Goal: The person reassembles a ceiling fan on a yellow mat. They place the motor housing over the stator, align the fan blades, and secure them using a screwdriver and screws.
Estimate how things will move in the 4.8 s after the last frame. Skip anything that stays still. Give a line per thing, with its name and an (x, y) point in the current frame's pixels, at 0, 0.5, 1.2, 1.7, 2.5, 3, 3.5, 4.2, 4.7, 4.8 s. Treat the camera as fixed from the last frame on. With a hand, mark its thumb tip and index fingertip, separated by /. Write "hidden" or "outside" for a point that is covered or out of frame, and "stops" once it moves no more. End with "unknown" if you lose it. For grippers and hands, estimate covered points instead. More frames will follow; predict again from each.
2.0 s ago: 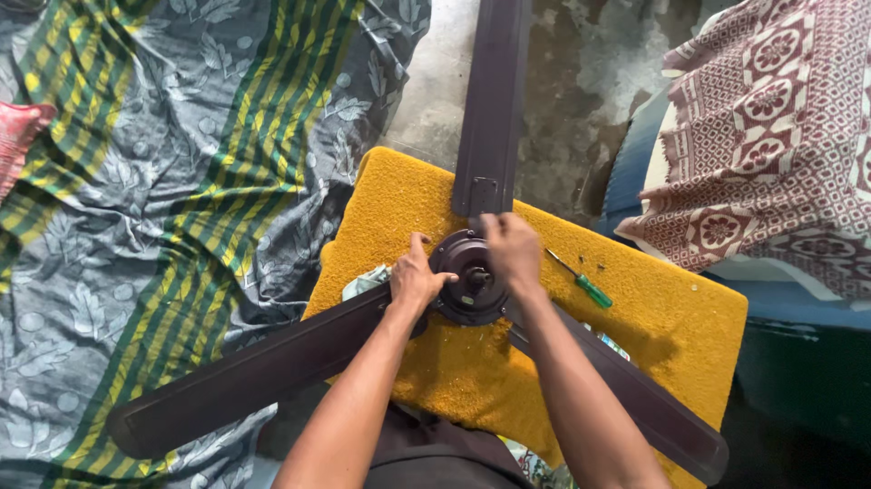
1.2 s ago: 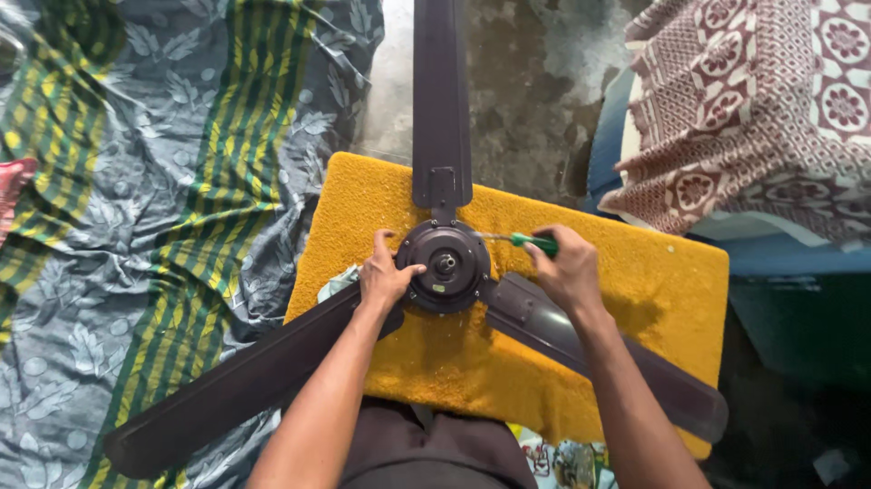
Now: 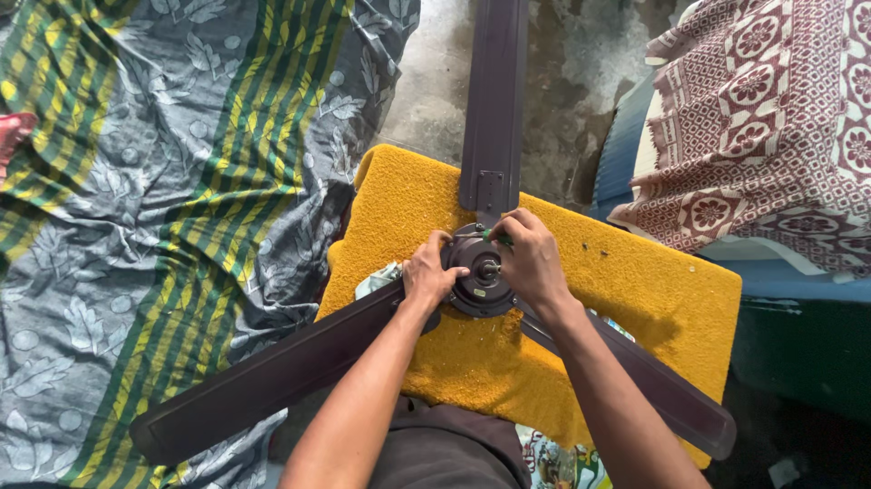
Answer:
green-handled screwdriver: (487, 234) (484, 233) (471, 237) (472, 243) (461, 244) (463, 241) (460, 238) (453, 243) (463, 240) (483, 249)
left hand: (470, 271)/(443, 237) (470, 272)/(450, 238) (470, 269)/(434, 236) (470, 270)/(434, 237) (470, 271)/(441, 240) (472, 269)/(443, 238) (471, 268)/(441, 242) (470, 275)/(435, 253) stops
right hand: (494, 245)/(496, 237) (493, 244)/(492, 236) (488, 247)/(475, 242) (482, 246)/(471, 237) (476, 248)/(479, 229) (479, 249)/(483, 229) (478, 236)/(475, 227) (475, 248)/(478, 245) (467, 240)/(476, 231) (470, 253)/(485, 247)

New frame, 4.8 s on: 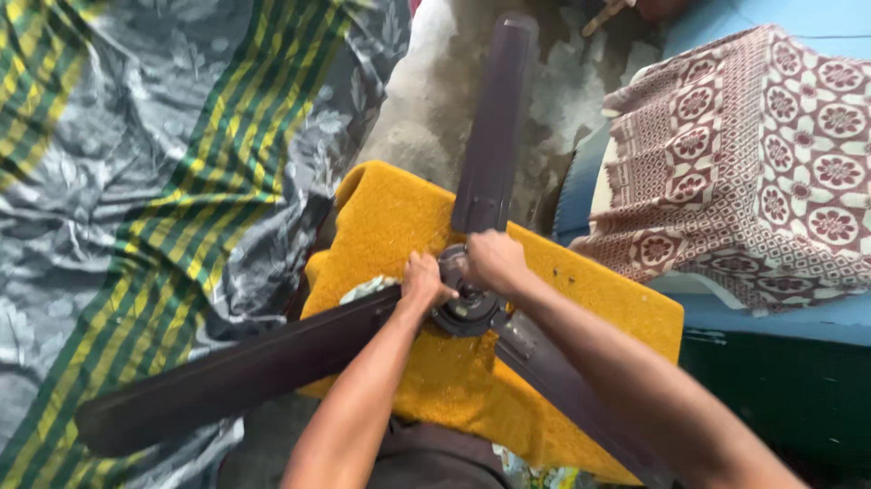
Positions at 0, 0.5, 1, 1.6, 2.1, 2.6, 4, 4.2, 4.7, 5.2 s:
green-handled screwdriver: (481, 262) (548, 306) (553, 332) hidden hidden hidden hidden hidden hidden hidden
small dark screw: (572, 269) (572, 269) (578, 270) (540, 275) (532, 271) (525, 267) (529, 273) (526, 272) stops
left hand: (458, 294)/(430, 261) (449, 289)/(429, 241) stops
right hand: (469, 265)/(483, 260) (550, 313)/(555, 301) (558, 270)/(561, 263) (518, 273)/(514, 265) (509, 272)/(507, 268) (503, 262)/(509, 275) (510, 270)/(510, 265) (507, 270)/(509, 268) (506, 273)/(509, 263) (505, 266)/(504, 262)

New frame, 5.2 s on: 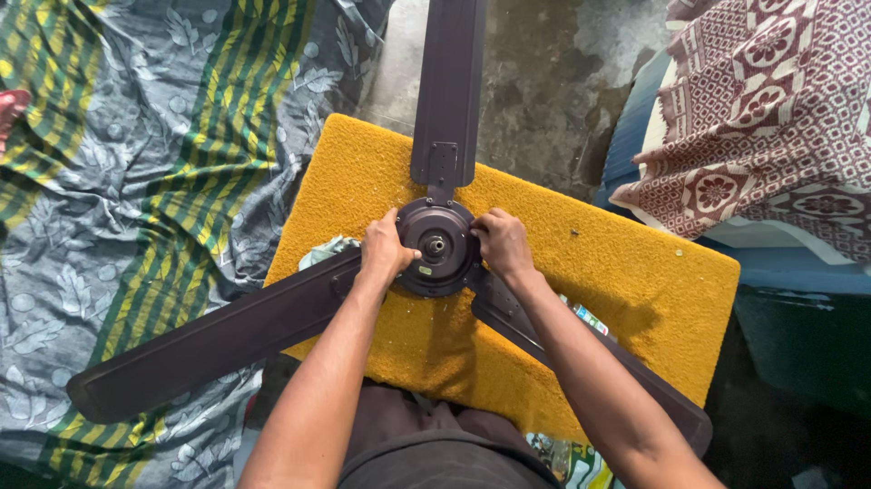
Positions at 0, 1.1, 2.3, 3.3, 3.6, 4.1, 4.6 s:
green-handled screwdriver: hidden hidden (512, 257) (496, 243) (490, 242) stops
small dark screw: (472, 227) (475, 242) (475, 242) (460, 244) stops
right hand: (473, 229)/(472, 224) (542, 299)/(545, 290) (527, 261)/(519, 250) (505, 250)/(502, 237) (489, 245)/(500, 242) stops

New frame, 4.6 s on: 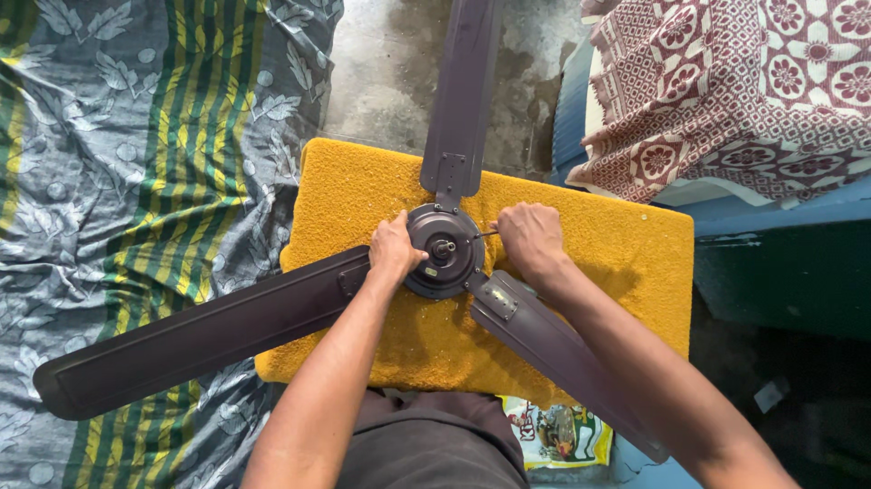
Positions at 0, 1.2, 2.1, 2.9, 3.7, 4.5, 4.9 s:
right hand: (501, 229)/(515, 228) (496, 229)/(521, 227) (496, 234)/(516, 220) (496, 233)/(519, 226) (494, 233)/(517, 227) (506, 242)/(528, 243) (516, 230)/(520, 228)

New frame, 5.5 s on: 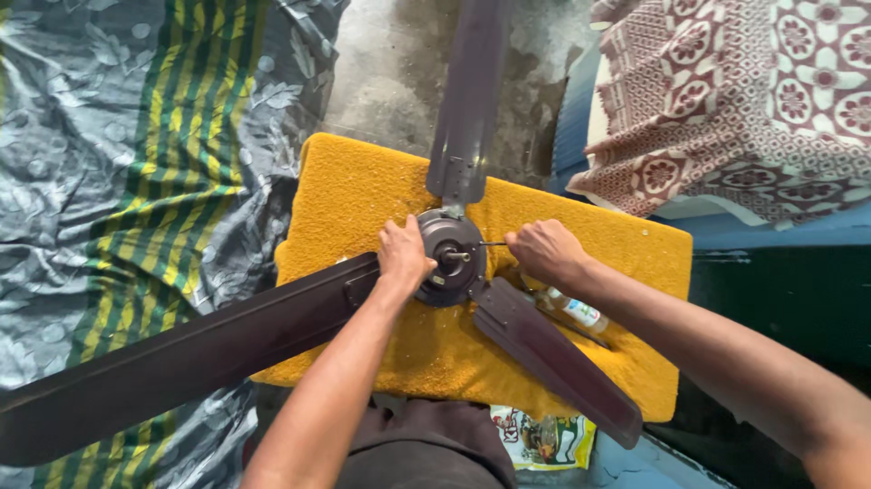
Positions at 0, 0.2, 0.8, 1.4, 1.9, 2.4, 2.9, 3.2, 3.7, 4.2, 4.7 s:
green-handled screwdriver: (506, 243) (502, 240) (504, 238) (523, 282) (534, 287) (548, 293) stops
small dark screw: (480, 244) (475, 240) (478, 238) (466, 225) stops
small dark screw: hidden hidden hidden (559, 233) (557, 227) (478, 294) (461, 291) stops
left hand: (434, 262)/(408, 218) (435, 262)/(409, 215) (435, 258)/(408, 214) (422, 273)/(395, 222) (428, 279)/(388, 239) (431, 278)/(386, 251) stops
right hand: (522, 249)/(523, 244) (518, 251)/(522, 247) (513, 237)/(523, 241) (529, 295)/(533, 280) (552, 224)/(557, 221) (480, 296)/(479, 286) (463, 297)/(465, 293) (467, 298)/(468, 295) (458, 303)/(482, 300) (463, 295)/(474, 297) (467, 293)/(488, 305)

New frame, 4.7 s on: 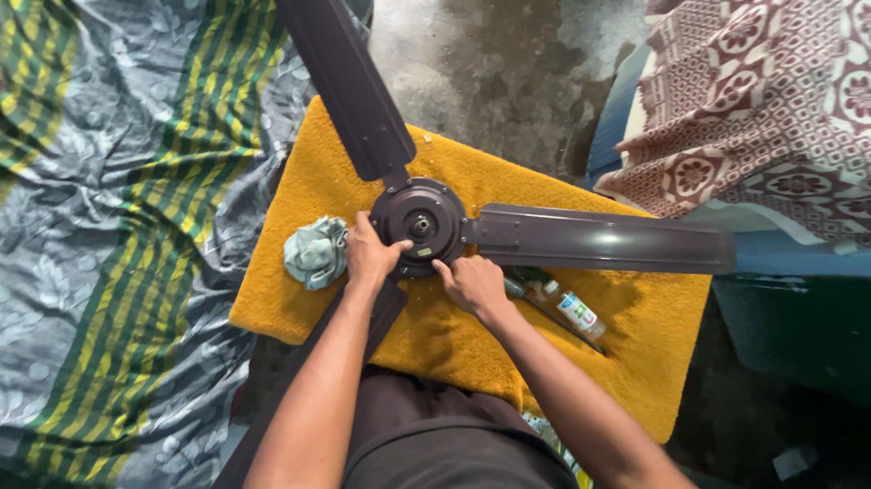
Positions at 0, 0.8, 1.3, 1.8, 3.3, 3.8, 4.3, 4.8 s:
green-handled screwdriver: (521, 273) (522, 282) (454, 279) (427, 262) (427, 266) (419, 264) stops
left hand: (411, 244)/(368, 215) (407, 243)/(362, 209) (400, 241)/(358, 193) (400, 236)/(363, 186) stops
right hand: (439, 266)/(461, 282) (522, 295)/(523, 279) (470, 284)/(470, 269) (444, 270)/(445, 260) (442, 280)/(455, 261) (438, 264)/(443, 251) (441, 272)/(440, 258) (432, 267)/(451, 267)

